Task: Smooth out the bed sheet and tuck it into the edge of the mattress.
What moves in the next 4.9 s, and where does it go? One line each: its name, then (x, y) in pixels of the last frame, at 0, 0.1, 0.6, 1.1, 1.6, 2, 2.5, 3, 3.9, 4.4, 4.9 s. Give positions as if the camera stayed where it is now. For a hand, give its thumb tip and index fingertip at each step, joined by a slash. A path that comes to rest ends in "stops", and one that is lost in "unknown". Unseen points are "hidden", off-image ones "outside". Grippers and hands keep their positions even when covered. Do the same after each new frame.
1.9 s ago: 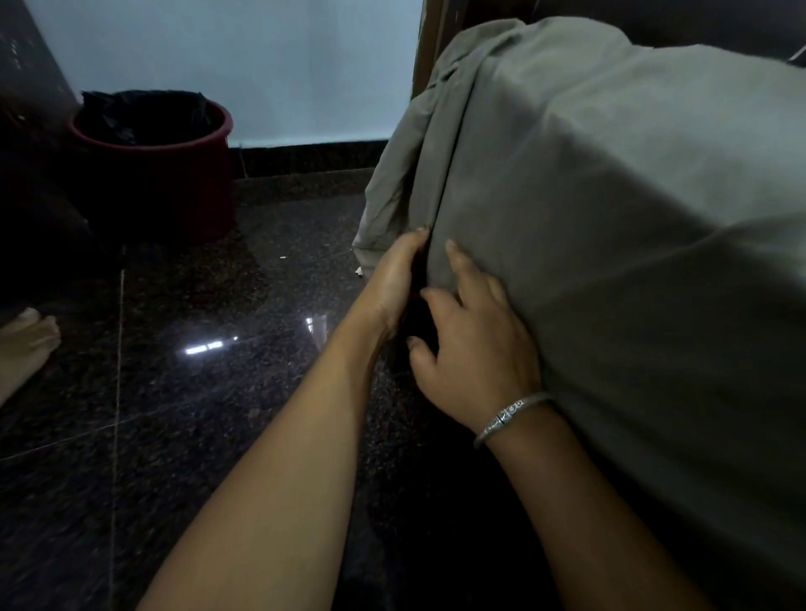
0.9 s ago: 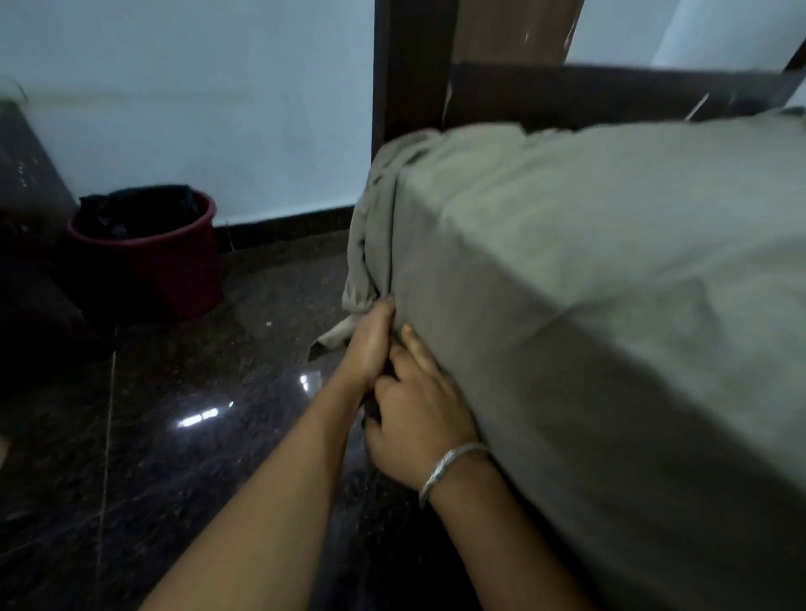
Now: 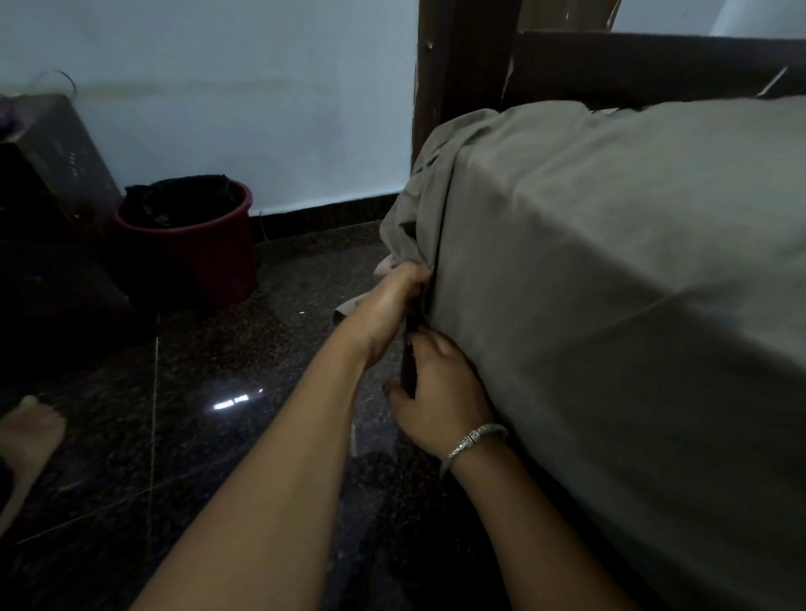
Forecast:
grey-green bed sheet: (617, 296) (613, 296) (610, 289) (639, 273) (621, 325) (604, 320) (613, 324) (599, 309) (605, 328) (601, 318) (597, 318)
left hand: (430, 277)/(447, 268) (429, 274)/(439, 280) (434, 259)/(440, 278) (415, 289)/(418, 266) (454, 305)/(440, 256) (445, 247)/(456, 264) (452, 249)/(440, 194) (460, 199)/(476, 214) (417, 298)/(435, 276) (430, 239)/(462, 242) (415, 266)/(410, 279)
right hand: (383, 377)/(401, 318) (379, 378)/(397, 323) (389, 385)/(399, 329) (411, 303)/(407, 260) (438, 207)/(437, 177) (426, 199)/(449, 175) (431, 168)/(437, 158) (442, 144)/(468, 166) (468, 122)/(483, 125) (436, 147)/(474, 124) (441, 143)/(475, 126)

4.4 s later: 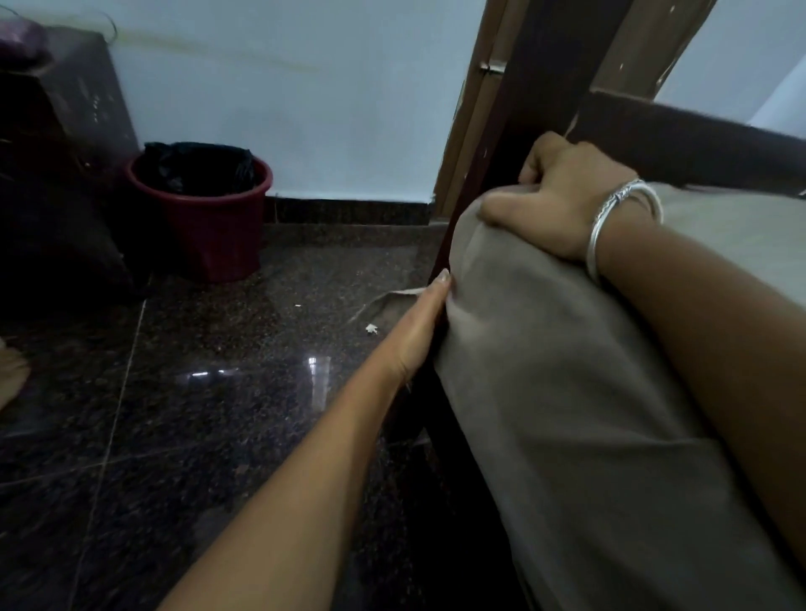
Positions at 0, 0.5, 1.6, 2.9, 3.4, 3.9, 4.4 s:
grey-green bed sheet: (611, 403) (607, 402) (610, 391) (660, 387) (644, 384) (647, 378) (642, 388)
left hand: (450, 278)/(481, 286) (427, 299)/(419, 311) (460, 278)/(449, 295) (486, 238)/(489, 265) (502, 229)/(498, 245) (509, 226)/(487, 220) (538, 203)/(510, 181)
right hand: (480, 192)/(521, 175) (486, 189)/(522, 178) (502, 180)/(524, 186) (482, 182)/(517, 201) (504, 189)/(541, 191) (529, 178)/(538, 191) (522, 191)/(521, 189)

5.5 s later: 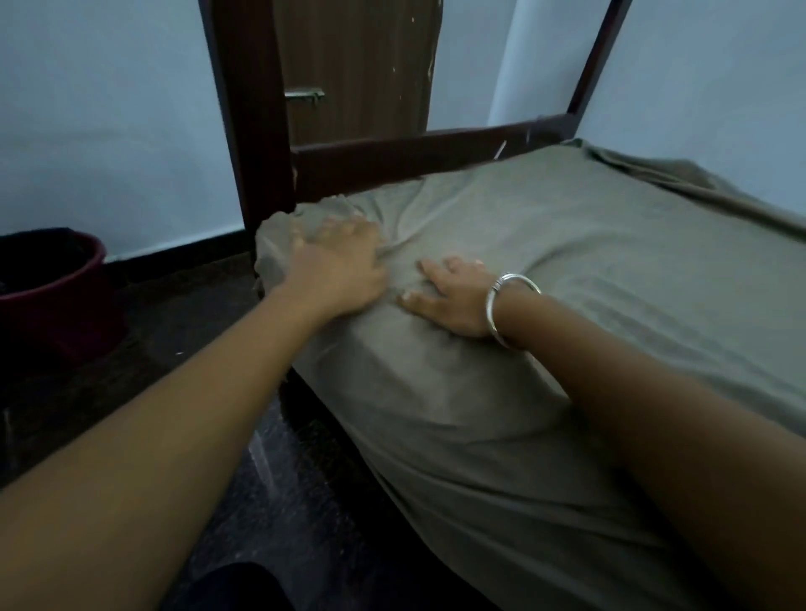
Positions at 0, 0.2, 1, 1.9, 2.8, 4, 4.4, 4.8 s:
grey-green bed sheet: (567, 277) (561, 280) (541, 297) (794, 378) outside outside outside outside
left hand: (382, 263)/(370, 238) (417, 263)/(390, 229) (364, 235)/(360, 211) outside/(734, 505) unknown
right hand: (396, 295)/(420, 261) (402, 295)/(419, 259) (332, 281)/(360, 218) outside/(784, 541) unknown

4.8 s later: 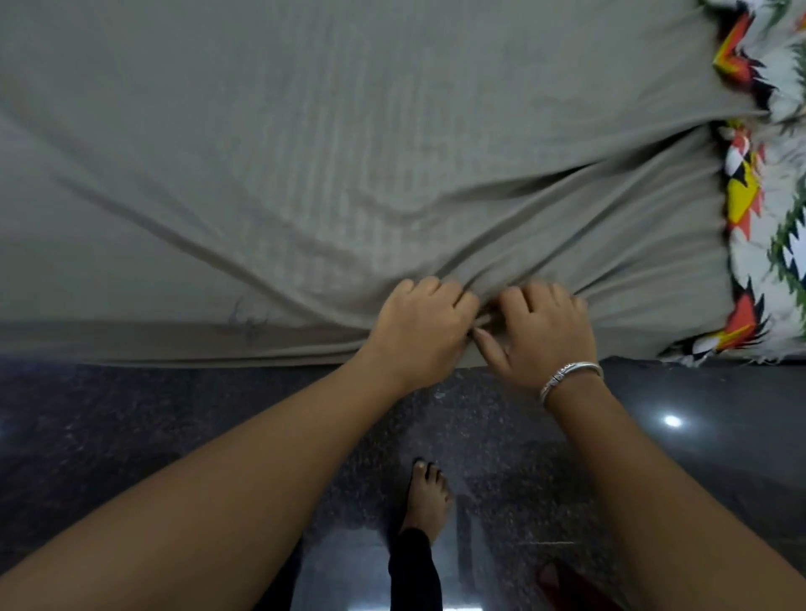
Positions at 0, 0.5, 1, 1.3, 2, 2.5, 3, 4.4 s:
grey-green bed sheet: (371, 176) (427, 187) (460, 180) (480, 179) (503, 167) (511, 178) (500, 180) (380, 248)
left hand: (460, 335)/(450, 317) (492, 350)/(500, 341) (543, 371)/(563, 353) (604, 333)/(611, 309) (655, 314)/(647, 300) (649, 350)/(646, 325) (619, 341)/(631, 329) (357, 392)/(359, 349)
right hand: (481, 328)/(511, 313) (568, 342)/(569, 328) (603, 356)/(598, 350) (656, 311)/(667, 294) (705, 310)/(702, 281) (701, 322)/(701, 306) (671, 327)/(685, 304) (424, 391)/(424, 353)

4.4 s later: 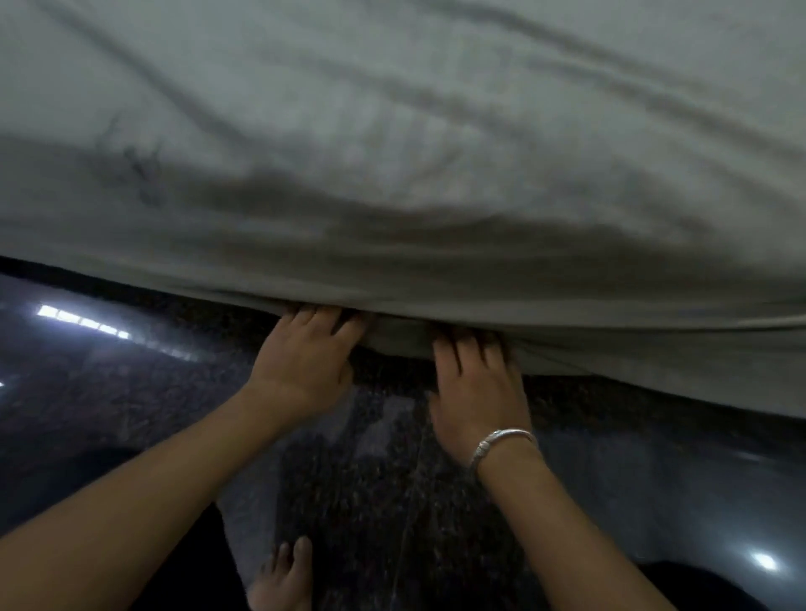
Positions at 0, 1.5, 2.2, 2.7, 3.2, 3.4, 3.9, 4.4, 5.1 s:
grey-green bed sheet: (403, 170) (293, 166) (226, 158) (186, 157) (280, 139) (386, 165) (576, 201) (598, 191) (619, 182)
left hand: (335, 381)/(352, 320) (384, 331)/(377, 289) (286, 329)/(280, 276) (215, 296)/(220, 293) (233, 316)/(226, 313) (394, 359)/(403, 335) (561, 401)/(580, 313) (571, 371)/(567, 349) (661, 421)/(698, 338)
right hand: (436, 402)/(444, 342) (411, 335)/(433, 334) (277, 365)/(293, 352) (278, 357)/(292, 287) (291, 376)/(294, 342) (411, 381)/(428, 351) (552, 402)/(590, 331) (649, 371)/(652, 349) (664, 358)/(673, 325)

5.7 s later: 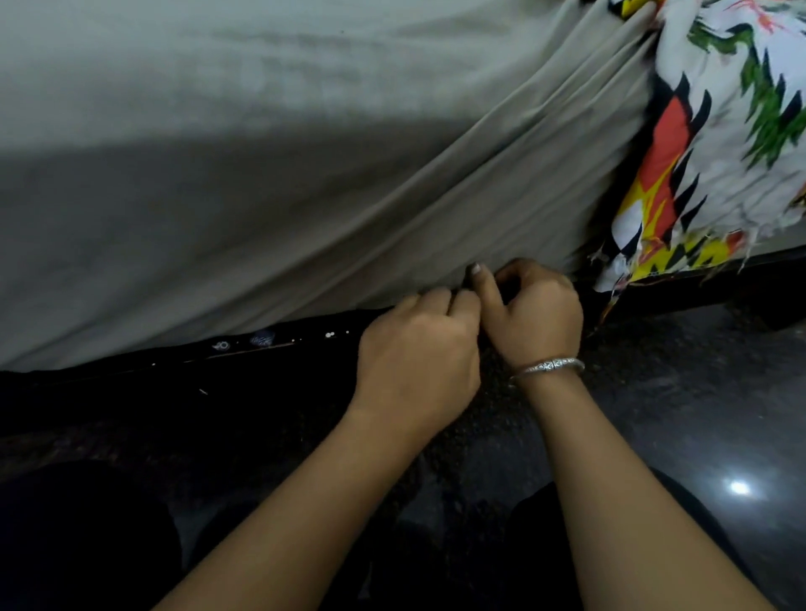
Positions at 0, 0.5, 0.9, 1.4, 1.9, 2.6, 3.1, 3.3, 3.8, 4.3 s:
grey-green bed sheet: (315, 157) (311, 155) (314, 163) (320, 166) (325, 177) (329, 150) (401, 136) (398, 130) (369, 124) (391, 123)
left hand: (457, 336)/(448, 321) (436, 316)/(433, 316) (443, 288)/(438, 282) (448, 327)/(452, 324) (452, 371)/(451, 288) (532, 338)/(539, 258) (613, 303)/(626, 265) (602, 272)/(596, 267) (624, 272)/(613, 273) (556, 211)/(549, 215)
right hand: (474, 255)/(492, 285) (486, 264)/(492, 276) (499, 252)/(512, 299) (507, 287)/(503, 296) (462, 305)/(466, 296) (521, 294)/(515, 293) (633, 259)/(646, 254) (649, 249)/(645, 250) (662, 253)/(661, 262) (589, 216)/(582, 268)

